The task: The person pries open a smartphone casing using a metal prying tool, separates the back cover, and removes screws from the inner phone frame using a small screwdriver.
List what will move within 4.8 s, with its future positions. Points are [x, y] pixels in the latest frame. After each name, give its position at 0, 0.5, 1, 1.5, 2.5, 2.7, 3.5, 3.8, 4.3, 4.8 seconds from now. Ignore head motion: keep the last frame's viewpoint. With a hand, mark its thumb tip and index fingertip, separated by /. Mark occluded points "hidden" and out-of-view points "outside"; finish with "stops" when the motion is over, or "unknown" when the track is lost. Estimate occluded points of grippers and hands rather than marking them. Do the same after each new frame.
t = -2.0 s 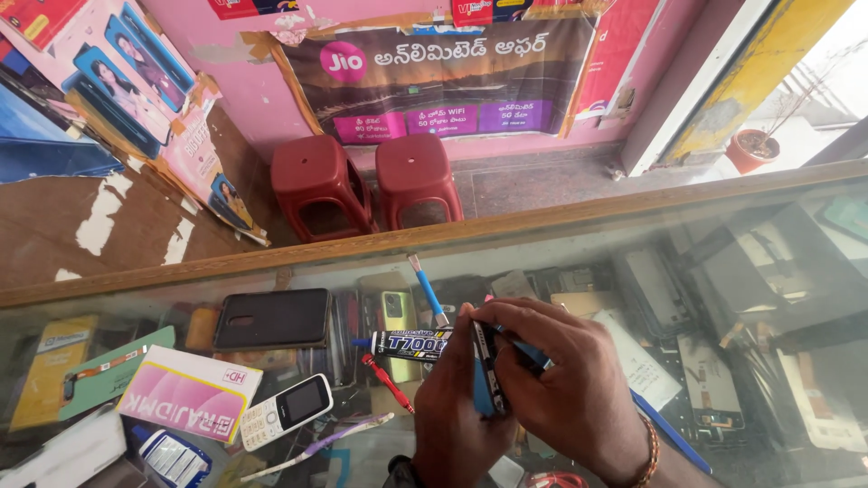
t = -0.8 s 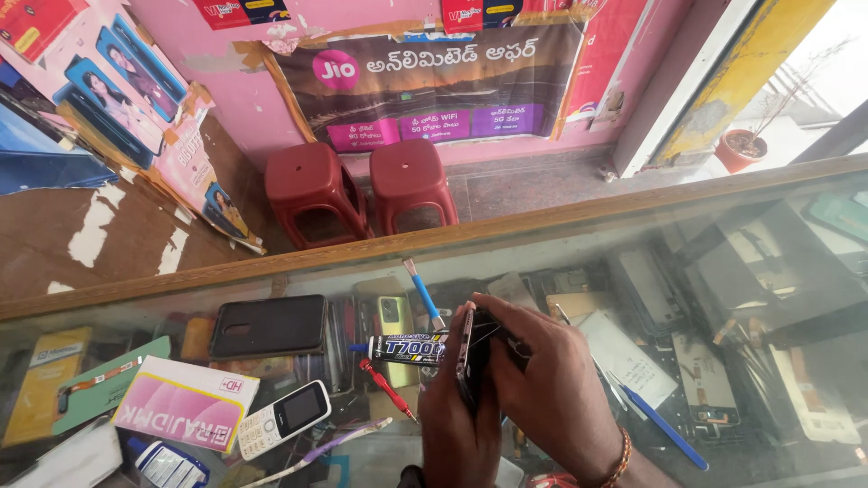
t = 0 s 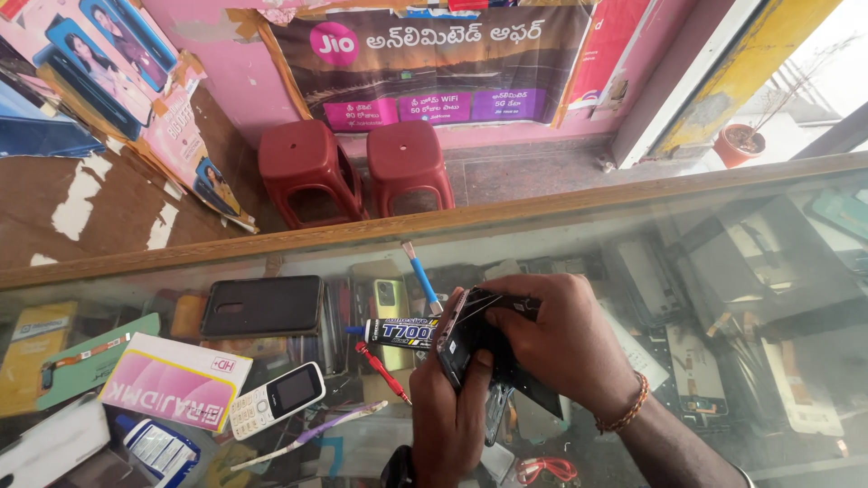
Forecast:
smartphone body with black inner frame: [468, 363] [469, 375] [468, 388] [467, 399] [464, 363] [479, 376] [481, 369] [488, 369] [482, 354] [496, 369]
silver phone back cover: [522, 355] [529, 363] [537, 371] [548, 373] [478, 362] [481, 362] [493, 363] [495, 364] [489, 351] [503, 367]
left hand: [483, 350]/[457, 295] [478, 354]/[465, 305] [475, 367]/[472, 325] [470, 367]/[472, 361] [486, 428]/[495, 415] [498, 404]/[495, 424] [485, 363]/[464, 296] [495, 376]/[438, 296] [512, 393]/[425, 293] [532, 425]/[445, 296]
right hand: [497, 314]/[484, 289] [495, 320]/[480, 295] [494, 326]/[479, 302] [486, 316]/[476, 299] [517, 424]/[472, 322] [524, 387]/[466, 312] [523, 478]/[493, 322] [553, 464]/[519, 373] [563, 410]/[525, 367] [521, 402]/[500, 309]

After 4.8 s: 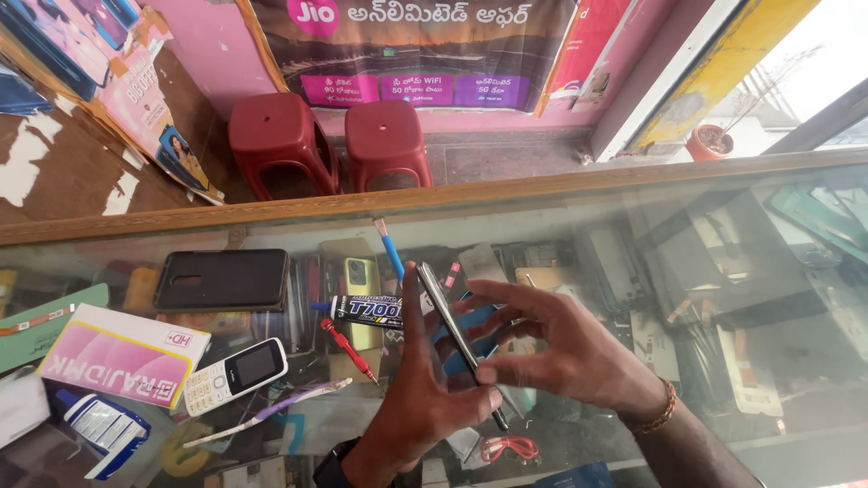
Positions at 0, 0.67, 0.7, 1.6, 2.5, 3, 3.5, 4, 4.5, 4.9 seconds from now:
smartphone body with black inner frame: [458, 342] [463, 338] [464, 338] [448, 322] [395, 336] [323, 318] [407, 341] [397, 337] [417, 330] [410, 337]
silver phone back cover: [465, 339] [470, 336] [470, 335] [455, 319] [404, 323] [328, 303] [414, 330] [402, 324] [423, 319] [413, 327]
left hand: [491, 396]/[410, 268] [504, 397]/[421, 270] [503, 398]/[421, 271] [503, 374]/[405, 278] [421, 369]/[349, 259] [335, 351]/[287, 249] [428, 380]/[364, 270] [432, 370]/[397, 293] [460, 367]/[401, 292] [464, 372]/[423, 309]
right hand: [481, 373]/[466, 282] [491, 379]/[450, 298] [490, 379]/[450, 300] [477, 367]/[450, 321] [535, 306]/[520, 267] [560, 394]/[551, 370] [550, 394]/[554, 389] [531, 408]/[540, 401] [521, 379]/[508, 369] [535, 348]/[521, 332]

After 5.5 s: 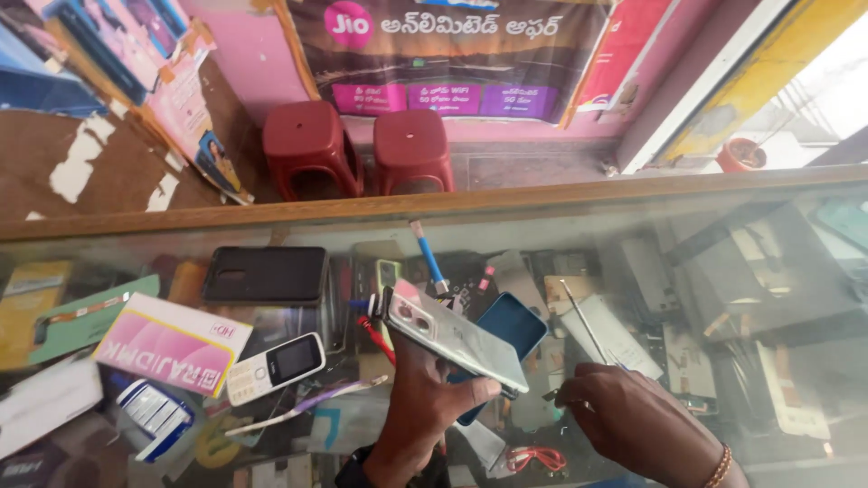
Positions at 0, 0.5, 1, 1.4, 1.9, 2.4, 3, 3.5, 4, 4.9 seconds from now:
smartphone body with black inner frame: [449, 347] [493, 368] [502, 378] [503, 371] [498, 371] [496, 368] [487, 362] [473, 355] [473, 358] [417, 333]
silver phone back cover: [456, 338] [505, 358] [527, 365] [533, 358] [538, 352] [537, 347] [540, 339] [533, 336] [542, 338] [632, 324]
left hand: [496, 383]/[437, 293] [533, 424]/[482, 295] [531, 439]/[484, 291] [508, 369]/[492, 299] [512, 359]/[488, 302] [506, 352]/[483, 308] [505, 346]/[472, 313] [493, 340]/[455, 306] [490, 338]/[453, 307] [395, 313]/[398, 309]
right hand: [573, 409]/[557, 400] [495, 385]/[483, 312] [512, 385]/[492, 341] [522, 374]/[499, 322] [521, 364]/[503, 314] [519, 357]/[507, 321] [513, 353]/[511, 323] [501, 341]/[508, 317] [509, 341]/[512, 311] [629, 323]/[636, 300]

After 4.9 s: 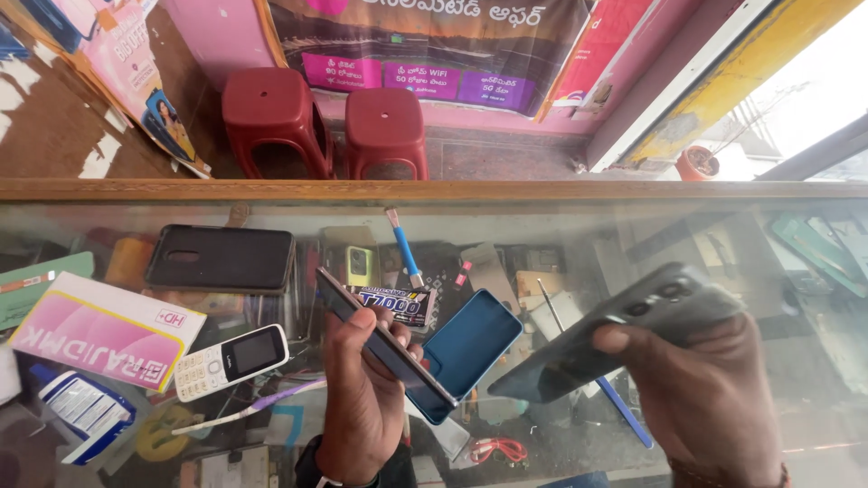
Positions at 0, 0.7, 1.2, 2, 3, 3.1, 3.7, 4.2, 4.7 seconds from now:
smartphone body with black inner frame: [387, 339] [336, 373] [340, 378] [399, 395] [451, 385] [443, 383] [428, 389] [423, 379] [422, 366]
silver phone back cover: [617, 335] [465, 361] [459, 369] [486, 355] [494, 340] stops
left hand: [363, 318]/[366, 312] [274, 315]/[353, 285] [284, 317]/[360, 290] [343, 326]/[425, 292] [401, 310]/[475, 291] [393, 312]/[464, 294] [379, 325]/[440, 301] [366, 312]/[434, 286] [372, 299]/[432, 278]
right hand: [613, 333]/[619, 309] [457, 427]/[450, 365] [425, 429]/[442, 386] [455, 410]/[473, 306] [541, 368]/[541, 349] [516, 409]/[514, 388] [469, 456]/[474, 444] [503, 367]/[511, 351] [500, 386]/[503, 363]

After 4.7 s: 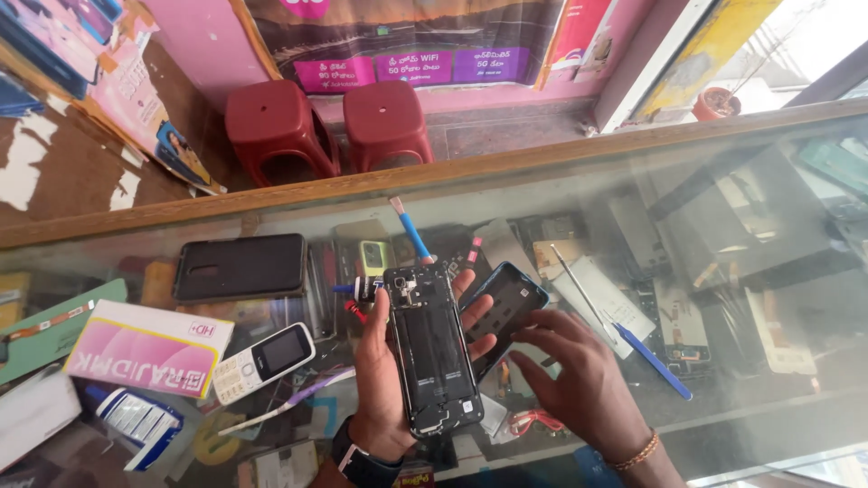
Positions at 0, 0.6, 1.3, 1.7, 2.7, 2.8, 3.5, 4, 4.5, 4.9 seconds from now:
smartphone body with black inner frame: [433, 348] [329, 354] [446, 324] [452, 332] [458, 344] [460, 344] [472, 344] [479, 336] stops
small red screwdriver: [357, 313] [449, 317] [588, 323] [590, 339] [559, 324] [563, 324] [591, 335] [529, 368] [501, 372] [495, 373]
left hand: [373, 289]/[431, 260] [239, 323]/[295, 266] [388, 286]/[447, 258] [400, 292]/[466, 266] [416, 325]/[465, 289] [419, 323]/[474, 289] [402, 299]/[490, 284] [413, 294]/[488, 280] [414, 298]/[489, 285] [409, 298]/[481, 284]
right hand: [516, 359]/[516, 336] [377, 344]/[375, 337] [582, 339]/[604, 273] [592, 351]/[627, 289] [557, 338]/[586, 264] [560, 342]/[592, 267] [573, 359]/[649, 283] [512, 388]/[573, 330] [492, 403]/[530, 339] [488, 407]/[520, 330]

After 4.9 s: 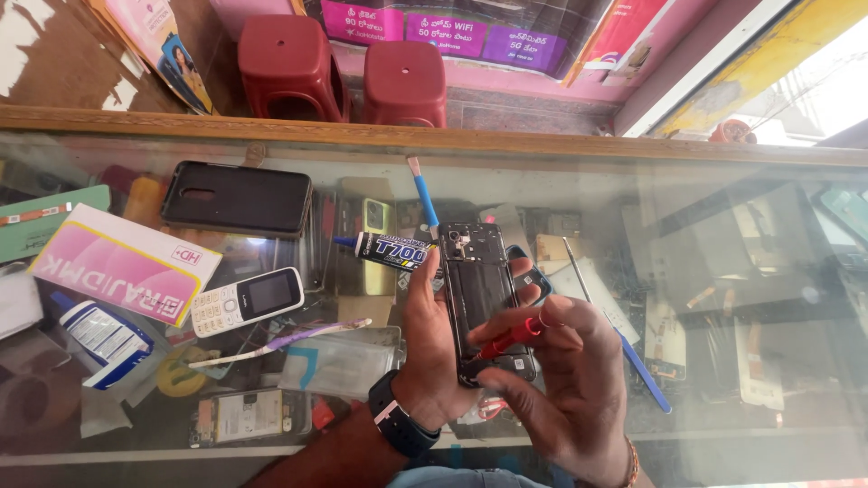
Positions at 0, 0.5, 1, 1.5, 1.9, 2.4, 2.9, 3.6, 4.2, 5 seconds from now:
smartphone body with black inner frame: [486, 304] [486, 309] [486, 309] [480, 305] [479, 307] [466, 294] [454, 294] [451, 290] [448, 289] [444, 282]
small red screwdriver: [510, 339] [512, 332] [511, 328] [507, 332] [502, 332] [515, 328] [496, 327] [465, 333] [462, 320] [456, 318]
left hand: [425, 251]/[501, 252] [433, 252]/[509, 254] [433, 251]/[504, 253] [430, 251]/[510, 260] [429, 253]/[499, 254] [410, 249]/[479, 243] [398, 247]/[469, 242] [386, 246]/[463, 233] [393, 250]/[461, 233] [395, 254]/[459, 234]
right hand: [493, 374]/[549, 298] [497, 365]/[547, 295] [498, 355]/[546, 287] [500, 358]/[536, 292] [487, 362]/[537, 281] [492, 359]/[553, 289] [475, 355]/[529, 286] [454, 360]/[493, 289] [455, 351]/[489, 284] [453, 352]/[473, 285]

